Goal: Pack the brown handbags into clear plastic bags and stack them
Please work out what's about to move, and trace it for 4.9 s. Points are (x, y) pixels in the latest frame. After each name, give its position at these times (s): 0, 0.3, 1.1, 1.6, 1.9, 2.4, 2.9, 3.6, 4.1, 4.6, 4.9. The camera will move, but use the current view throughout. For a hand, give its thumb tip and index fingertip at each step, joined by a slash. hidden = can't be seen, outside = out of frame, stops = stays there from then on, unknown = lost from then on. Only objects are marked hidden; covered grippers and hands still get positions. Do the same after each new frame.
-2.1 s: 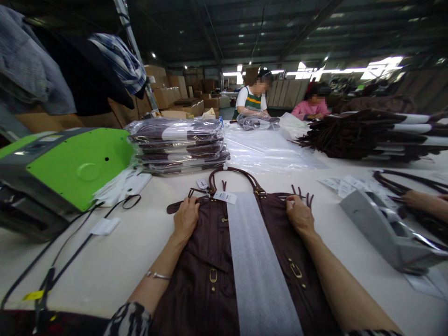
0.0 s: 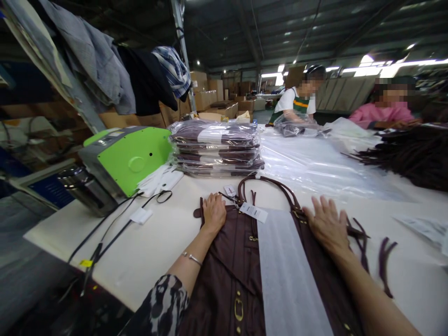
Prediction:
brown handbag with white paper band and tags: (280, 268) (275, 263) (273, 264) (273, 266) (273, 265) (272, 266) (275, 269) (270, 267) (276, 268) stops
left hand: (223, 202)/(222, 195) (225, 191)/(224, 184) (231, 185)/(227, 184) (246, 225)/(243, 220) (260, 213)/(256, 212) (256, 205)/(250, 205) (256, 233)/(255, 221) (245, 223)/(252, 217) (234, 232)/(236, 218) (241, 240)/(239, 215) (242, 245)/(234, 245)
right hand: (309, 204)/(315, 194) (307, 214)/(312, 205) (308, 216)/(304, 209) (307, 214)/(305, 209) (307, 213)/(306, 209) (307, 209)/(307, 209) (307, 209)/(307, 210) stops

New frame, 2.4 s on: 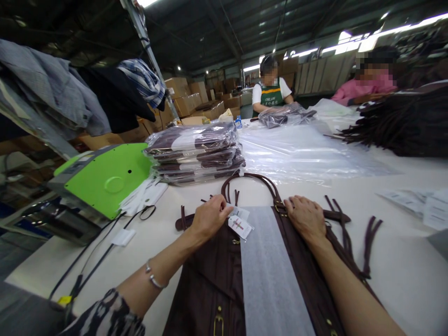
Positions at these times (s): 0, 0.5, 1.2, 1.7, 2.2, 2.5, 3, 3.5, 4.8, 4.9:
brown handbag with white paper band and tags: (260, 266) (260, 270) (259, 268) (261, 270) (260, 270) (260, 270) (259, 271) (257, 259) (266, 287) (266, 287)
left hand: (232, 208)/(228, 209) (236, 237)/(236, 224) (220, 230)/(227, 222) (215, 239)/(217, 224) (222, 246)/(219, 220) (222, 252)/(214, 254) (235, 257)/(236, 233) (235, 237)/(228, 236) outside outside

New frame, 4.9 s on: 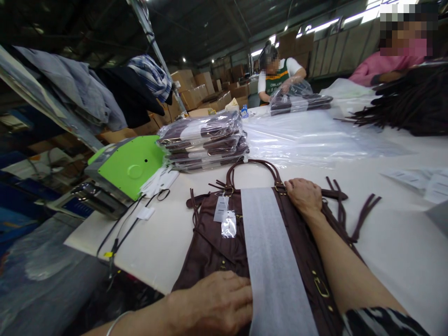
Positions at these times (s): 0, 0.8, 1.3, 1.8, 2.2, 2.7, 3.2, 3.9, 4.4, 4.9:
brown handbag with white paper band and tags: (262, 247) (262, 247) (260, 252) (249, 253) (250, 257) (256, 254) (256, 251) (266, 255) (272, 281) (247, 235)
left hand: (246, 322)/(260, 322) (225, 216)/(218, 207) (216, 208)/(217, 209) (215, 215)/(218, 208) (212, 226)/(219, 212) (214, 226)/(218, 217) (220, 220)/(222, 202) (199, 240)/(198, 239) (208, 238)/(203, 231) (247, 180)/(244, 173)
right hand: (288, 181)/(290, 186) (249, 193)/(250, 190) (232, 224)/(229, 202) (220, 206)/(226, 198) (221, 213)/(225, 210) (227, 217)/(225, 215) (235, 203)/(234, 203) (295, 200)/(300, 188) (331, 234)/(336, 234) (295, 294)/(295, 295)

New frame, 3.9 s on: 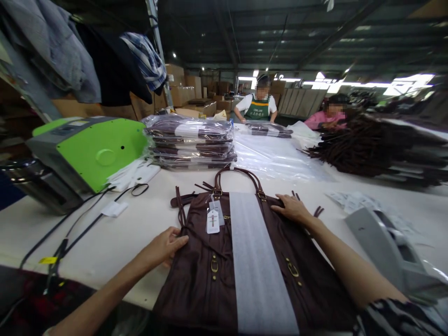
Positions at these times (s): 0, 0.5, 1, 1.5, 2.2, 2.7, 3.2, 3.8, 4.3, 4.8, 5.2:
brown handbag with white paper band and tags: (249, 252) (253, 274) (235, 234) (237, 232) (240, 221) (244, 218) (243, 216) (243, 223) stops
left hand: (191, 237)/(184, 238) (199, 236)/(192, 230) (238, 185)/(235, 178) (275, 199)/(291, 192) (198, 210)/(196, 195) (202, 202)/(196, 205) (200, 204)/(197, 205) (201, 198)/(195, 203) (203, 189)/(199, 187) (208, 176)/(206, 178) (209, 180)/(209, 181)
right hand: (272, 206)/(275, 197) (296, 233)/(298, 234) (278, 277)/(273, 282) outside/(392, 329) (290, 272)/(295, 283) (332, 257)/(332, 262) (290, 216)/(293, 222) (297, 216)/(301, 221) (286, 197)/(290, 204) unknown

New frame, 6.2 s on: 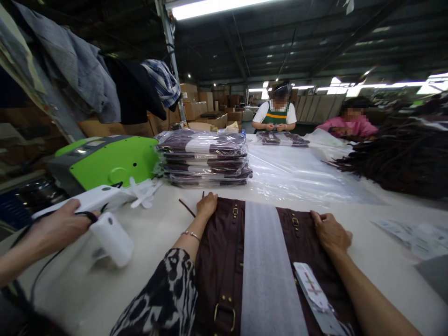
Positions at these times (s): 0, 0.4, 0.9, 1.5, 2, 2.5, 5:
brown handbag with white paper band and tags: (267, 266) (267, 266) (265, 267) (271, 274) (264, 260) (277, 266) (277, 266)
left hand: (216, 195)/(215, 200) (230, 193)/(228, 193) (225, 200)/(227, 199) (232, 202)/(232, 195) (228, 204)/(227, 193) (239, 212)/(234, 200) (137, 225)/(139, 231)
right hand: (313, 211)/(320, 220) (301, 195)/(307, 189) (301, 209)/(299, 207) (304, 207)/(303, 203) (304, 212)/(299, 207) (307, 204)/(307, 200) (334, 220)/(330, 213)

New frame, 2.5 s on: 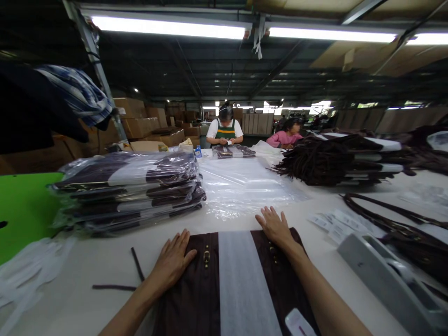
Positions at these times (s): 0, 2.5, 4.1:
clear plastic bag: hidden outside (296, 214)
left hand: (193, 253)/(188, 236) outside (210, 216)/(211, 201)
right hand: (259, 220)/(260, 213) (279, 243)/(276, 232) unknown

